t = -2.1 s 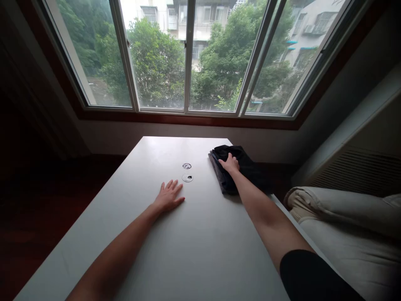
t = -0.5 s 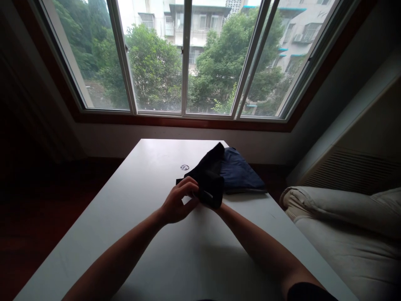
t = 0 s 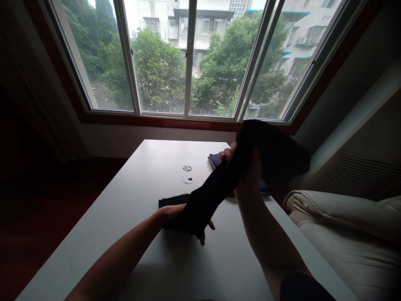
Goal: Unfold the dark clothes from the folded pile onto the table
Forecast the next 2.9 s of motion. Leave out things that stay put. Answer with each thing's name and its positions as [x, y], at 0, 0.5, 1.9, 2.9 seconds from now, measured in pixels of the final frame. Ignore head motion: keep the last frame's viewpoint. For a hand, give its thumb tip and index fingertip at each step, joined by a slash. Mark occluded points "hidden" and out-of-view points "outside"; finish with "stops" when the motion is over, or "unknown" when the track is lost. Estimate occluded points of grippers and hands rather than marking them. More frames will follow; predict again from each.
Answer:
black garment: [222, 182] [186, 169] [134, 190] [156, 156]
navy blue garment: [218, 161] [218, 161] [249, 173] [169, 235]
left hand: [203, 217]/[210, 225] [164, 191]/[161, 197] [144, 176]/[140, 173] [193, 209]/[196, 194]
right hand: [253, 144]/[236, 150] [208, 145]/[201, 148] [234, 160]/[231, 159] [196, 178]/[198, 174]

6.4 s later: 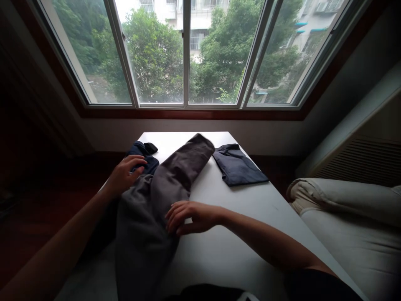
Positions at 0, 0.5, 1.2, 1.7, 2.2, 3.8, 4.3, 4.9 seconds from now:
gray-brown garment: [160, 201] [162, 209] [153, 207] [153, 210] [151, 209] [142, 181] stops
slate blue garment with white trim: [239, 166] [239, 166] [240, 163] [239, 166] hidden hidden [208, 159] [172, 191]
left hand: [144, 168]/[148, 164] [193, 193]/[188, 179] [158, 166]/[160, 159] [164, 170]/[164, 162] [165, 160]/[163, 159] [167, 188]/[174, 190] [166, 180]/[168, 179] [169, 150]/[171, 151]
right hand: [178, 238]/[172, 236] [216, 162]/[215, 161] [237, 152]/[234, 154] [220, 157]/[227, 159] unknown

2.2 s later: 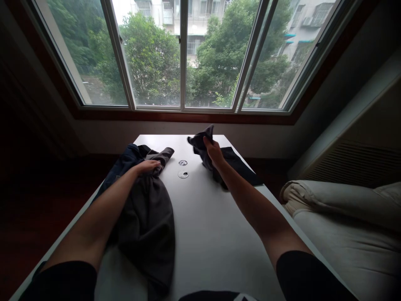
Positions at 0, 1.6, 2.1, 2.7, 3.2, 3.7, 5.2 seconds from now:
gray-brown garment: [147, 213] [139, 186] stops
slate blue garment with white trim: hidden hidden [206, 163] [169, 196] [167, 207] [161, 211] [141, 192]
black garment: [241, 167] [241, 167] [241, 167] [241, 167] [241, 167] [235, 166] [216, 173]
left hand: [161, 163]/[160, 162] [164, 192]/[170, 194] [163, 184]/[165, 182] [166, 153]/[168, 154] [195, 190]/[196, 186] [176, 176]/[174, 169] [151, 205]/[146, 207]

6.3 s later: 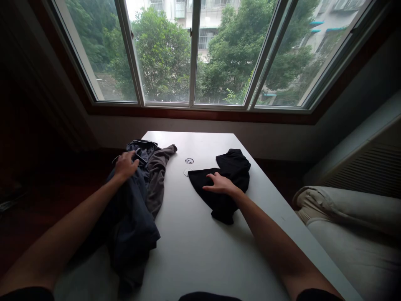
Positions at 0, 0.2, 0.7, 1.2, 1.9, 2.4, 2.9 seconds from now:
slate blue garment with white trim: [133, 205] [130, 193] stops
black garment: [226, 181] [226, 183] [217, 188] [219, 189] [185, 204] [193, 201] [190, 206]
left hand: [139, 161]/[138, 156] [160, 215]/[161, 216] [160, 202]/[162, 201] [212, 232]/[216, 210] [150, 214]/[144, 220] [177, 237]/[186, 199] [140, 246]/[161, 232]
right hand: [205, 187]/[208, 179] [207, 186]/[207, 183] [198, 180]/[199, 184] [236, 157]/[238, 158] [234, 160]/[237, 159] [245, 153]/[247, 153] [221, 153]/[223, 151]

